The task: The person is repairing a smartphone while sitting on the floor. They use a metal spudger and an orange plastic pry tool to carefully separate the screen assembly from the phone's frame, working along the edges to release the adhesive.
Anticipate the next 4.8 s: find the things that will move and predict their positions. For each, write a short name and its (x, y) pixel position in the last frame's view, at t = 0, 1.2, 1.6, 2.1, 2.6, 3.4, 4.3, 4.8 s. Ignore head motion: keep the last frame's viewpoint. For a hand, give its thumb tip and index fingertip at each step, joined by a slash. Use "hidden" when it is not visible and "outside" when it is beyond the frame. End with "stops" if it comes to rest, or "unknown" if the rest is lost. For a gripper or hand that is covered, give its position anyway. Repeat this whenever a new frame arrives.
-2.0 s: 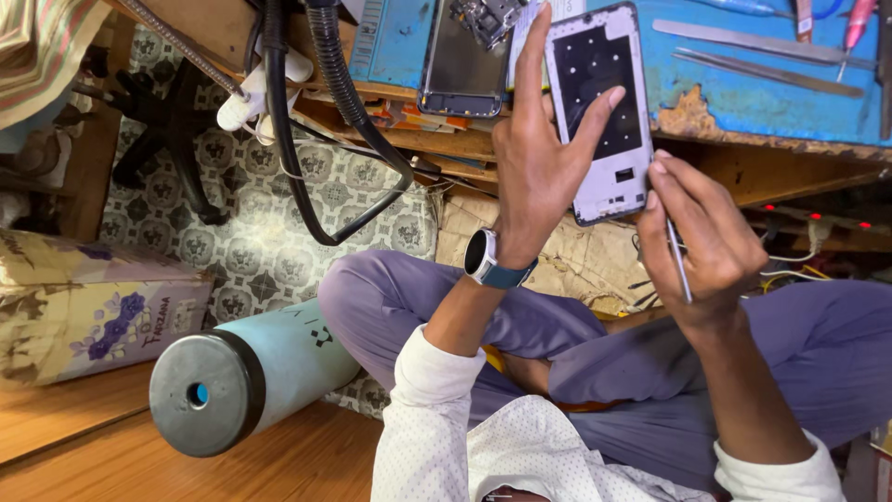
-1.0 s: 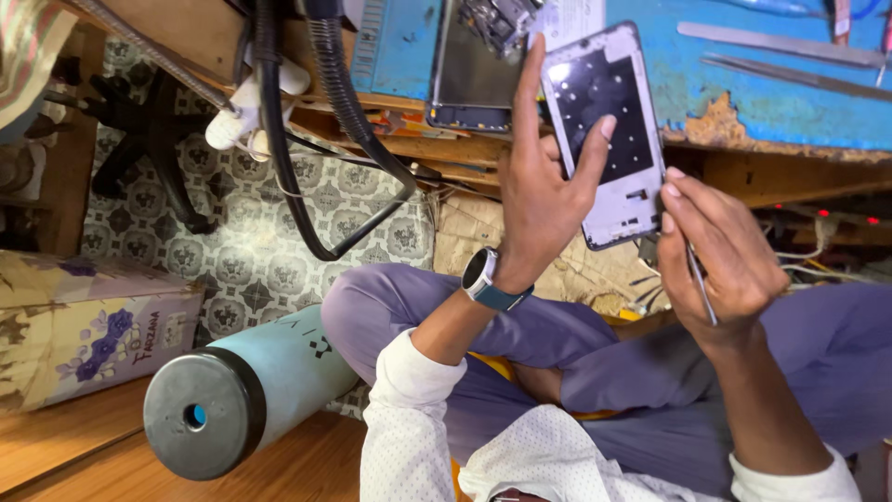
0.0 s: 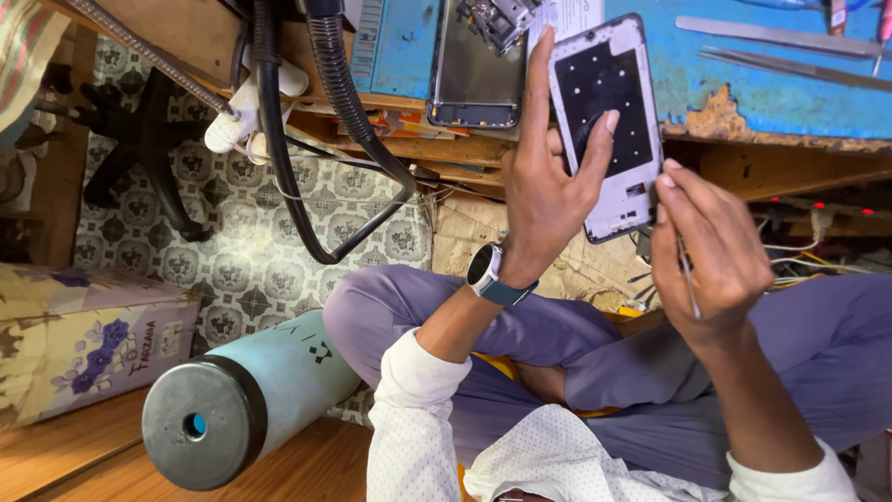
white phone frame with black centre: (606, 128) (582, 128) (594, 132) (596, 125) (605, 126) stops
flat metal spudger: (684, 262) (633, 174) (653, 244) (681, 285) (702, 288) (698, 287) (683, 283) (674, 272)
left hand: (611, 118)/(535, 44) (599, 124)/(525, 61) (604, 126)/(528, 53) (601, 118)/(517, 52) (606, 113)/(521, 47) (605, 113)/(524, 44) stops
right hand: (668, 198)/(666, 173) (637, 132)/(636, 86) (650, 185)/(649, 141) (667, 229)/(670, 208) (680, 225)/(678, 206) (679, 224)/(681, 206) (674, 217)/(671, 194) (664, 197)/(662, 171)

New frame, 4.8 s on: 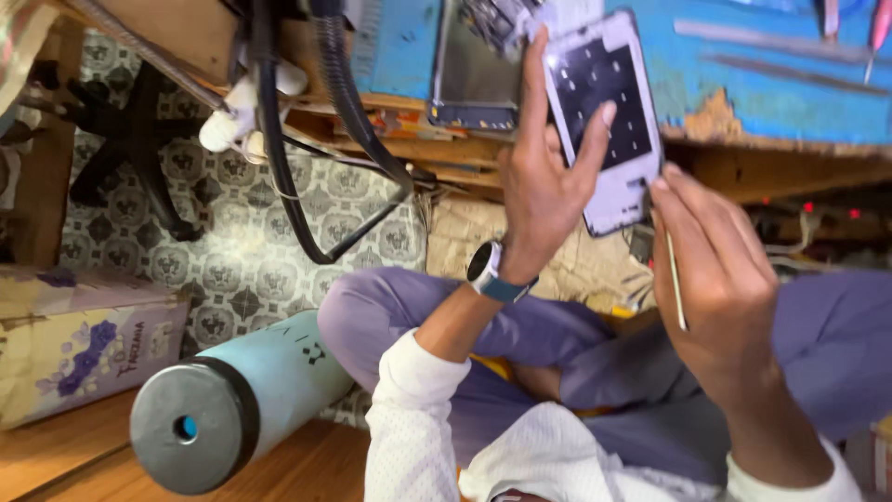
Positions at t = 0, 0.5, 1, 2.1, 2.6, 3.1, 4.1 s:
white phone frame with black centre: (602, 123) (599, 125) (596, 113) (596, 114) (594, 103) (590, 104) (597, 106)
flat metal spudger: (672, 265) (675, 262) (679, 271) (668, 247) (669, 248) (658, 248) (656, 237)
left hand: (606, 106)/(529, 36) (602, 106)/(522, 38) (598, 93)/(521, 25) (594, 103)/(522, 32) (595, 88)/(517, 31) (593, 91)/(513, 12) (603, 95)/(528, 22)
right hand: (662, 190)/(661, 164) (662, 202)/(662, 175) (663, 215)/(660, 189) (655, 212)/(653, 188) (657, 187)/(654, 166) (650, 178)/(646, 154) (653, 164)/(647, 138)

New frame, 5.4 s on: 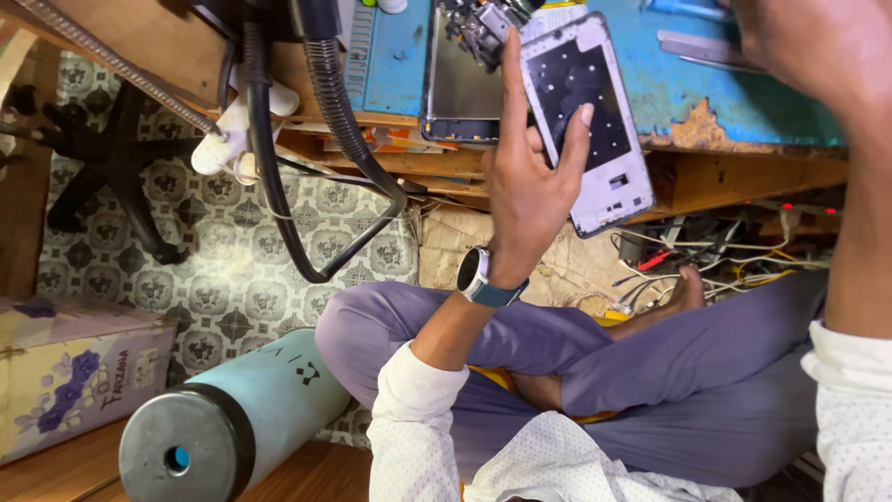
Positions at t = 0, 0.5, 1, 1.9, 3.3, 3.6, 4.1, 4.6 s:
orange plastic brush-like tool: hidden hidden hidden (659, 166) (644, 61) (647, 75) (651, 139) (633, 53)
left hand: (584, 110)/(501, 44) (585, 109)/(498, 43) (596, 118)/(508, 44) (588, 114)/(505, 60) (591, 116)/(514, 57) (586, 113)/(506, 53) (585, 107)/(503, 48) (597, 111)/(515, 52)

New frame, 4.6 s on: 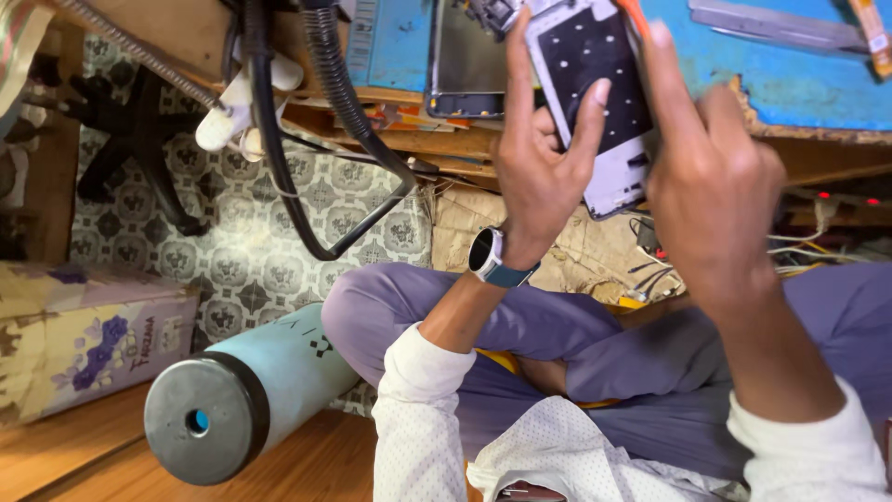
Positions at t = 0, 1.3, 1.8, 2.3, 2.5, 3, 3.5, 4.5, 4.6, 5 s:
white phone frame with black centre: (594, 105) (598, 109) (601, 87) (604, 118) (599, 109) (600, 114) (602, 114) (569, 155) stops
flat metal spudger: (774, 25) (774, 25) (774, 25) (774, 25) (774, 25) (769, 18) (775, 45) (799, 169) (745, 171) (740, 178)
orange plastic brush-like tool: (641, 25) (666, 119) (599, 82) hidden hidden hidden hidden hidden hidden hidden
left hand: (602, 89)/(516, 25) (600, 95)/(512, 24) (589, 96)/(513, 15) (602, 113)/(539, 60) (597, 107)/(532, 48) (600, 108)/(532, 49) (597, 112)/(535, 58) (587, 171)/(506, 127) (587, 172)/(508, 126) (581, 180)/(521, 123)
right hand: (696, 135)/(668, 45) (703, 209)/(687, 139) (654, 175)/(634, 109) (888, 28)/outside (805, 49)/(805, 30) (808, 40)/(823, 30) (862, 73)/(857, 54) (737, 131)/(738, 104) (696, 161)/(704, 130) (679, 170)/(689, 141)

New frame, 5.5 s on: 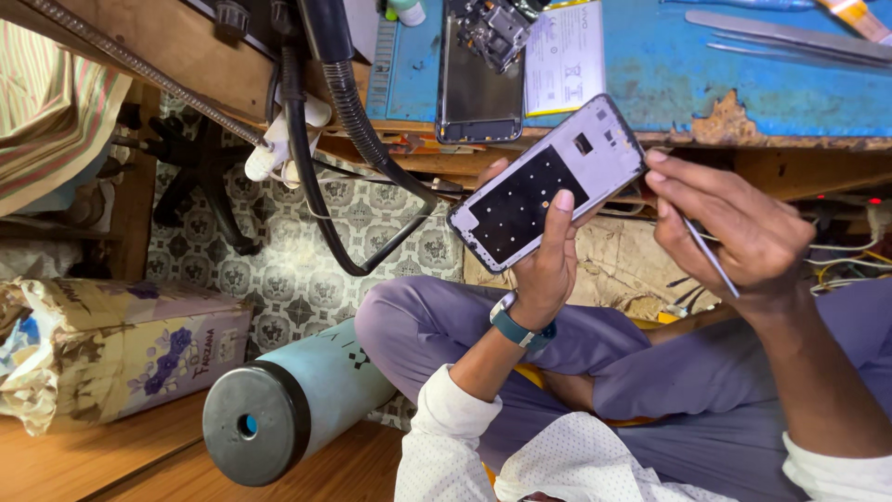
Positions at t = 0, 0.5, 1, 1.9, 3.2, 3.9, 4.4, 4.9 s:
white phone frame with black centre: (548, 183) (549, 182) (545, 182) (542, 182) (600, 178) (607, 170) (611, 169) (613, 174)
flat metal spudger: (697, 240) (691, 246) (639, 231) (591, 249) (678, 176) (629, 279) (625, 271) (575, 281)
left hand: (567, 204)/(507, 160) (567, 200)/(506, 157) (568, 201)/(513, 159) (567, 200)/(513, 158) (538, 186)/(649, 171) (556, 186)/(638, 163) (562, 188)/(625, 167) (566, 197)/(621, 168)
right hand: (662, 195)/(658, 170) (660, 197)/(656, 169) (631, 169)/(620, 141) (576, 179)/(563, 157) (706, 98)/(694, 69) (660, 210)/(656, 181) (664, 206)/(657, 181) (635, 199)/(627, 171)

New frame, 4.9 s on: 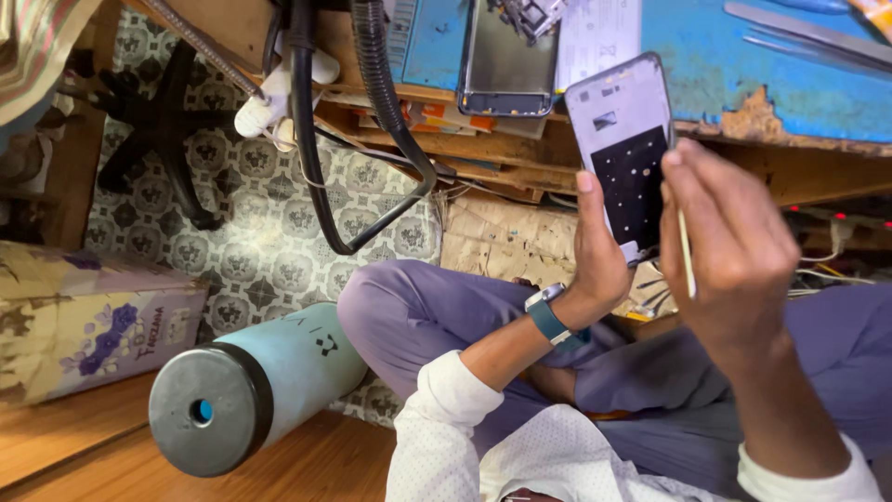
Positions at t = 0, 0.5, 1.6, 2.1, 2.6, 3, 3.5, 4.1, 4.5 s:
white phone frame with black centre: (627, 158) (629, 157) (654, 161) (653, 129) (680, 134) (642, 155) (645, 157) stops
flat metal spudger: (683, 237) (677, 233) hidden hidden (745, 253) (723, 291) (727, 282) (725, 291) (735, 292)
left hand: (578, 179)/(633, 153) (579, 183)/(629, 153) (595, 175)/(678, 171) (604, 132)/(638, 100) (626, 148)/(666, 134) (590, 163)/(685, 174) (588, 168)/(678, 180) (595, 175)/(656, 160) (590, 169)/(679, 178)
right hand: (675, 175)/(672, 144) (671, 160)/(670, 128) (649, 119)/(638, 95) unknown

